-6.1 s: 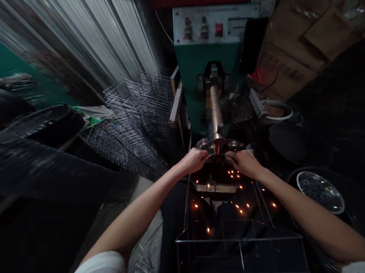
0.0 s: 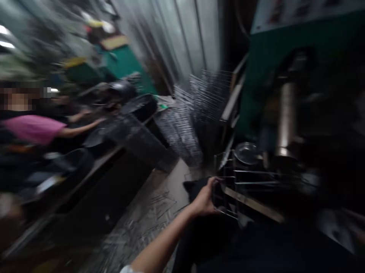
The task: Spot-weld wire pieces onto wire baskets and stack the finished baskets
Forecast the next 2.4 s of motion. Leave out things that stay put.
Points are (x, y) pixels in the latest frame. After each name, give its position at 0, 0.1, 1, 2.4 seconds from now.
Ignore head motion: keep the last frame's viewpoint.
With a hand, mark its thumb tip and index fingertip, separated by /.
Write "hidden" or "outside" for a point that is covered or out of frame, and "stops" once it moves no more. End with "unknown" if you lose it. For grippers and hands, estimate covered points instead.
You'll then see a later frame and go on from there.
wire basket with loop handle: (242, 186) (244, 184) (247, 185) (243, 177)
left hand: (227, 215)/(222, 182) (227, 208)/(223, 180) (226, 206)/(225, 178) (224, 199)/(224, 173)

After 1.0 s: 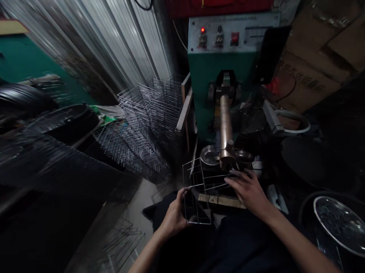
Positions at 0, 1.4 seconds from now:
wire basket with loop handle: (208, 188) (203, 182)
right hand: (235, 184)/(224, 180) (233, 175)/(228, 174)

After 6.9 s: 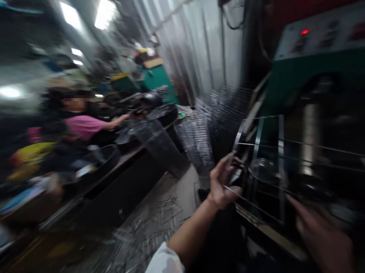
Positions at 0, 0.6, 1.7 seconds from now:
wire basket with loop handle: (271, 167) (252, 168) (244, 156)
left hand: (241, 195)/(234, 153) (244, 184)/(234, 152) (242, 171)/(234, 145)
right hand: (296, 211)/(281, 194) (301, 209)/(284, 193) (300, 204)/(286, 190)

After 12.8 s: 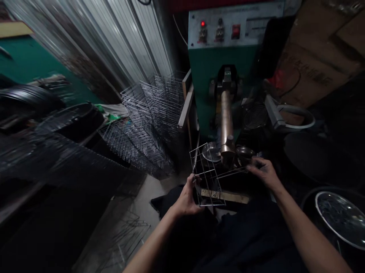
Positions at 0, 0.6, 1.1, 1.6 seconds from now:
wire basket with loop handle: (216, 174) (220, 170) (222, 167) (222, 166)
left hand: (204, 204)/(197, 175) (208, 198)/(201, 170) (212, 195)/(205, 167) (211, 192)/(206, 165)
right hand: (246, 165)/(257, 171) (245, 159)/(254, 164) (246, 156)/(256, 161) (247, 155)/(258, 160)

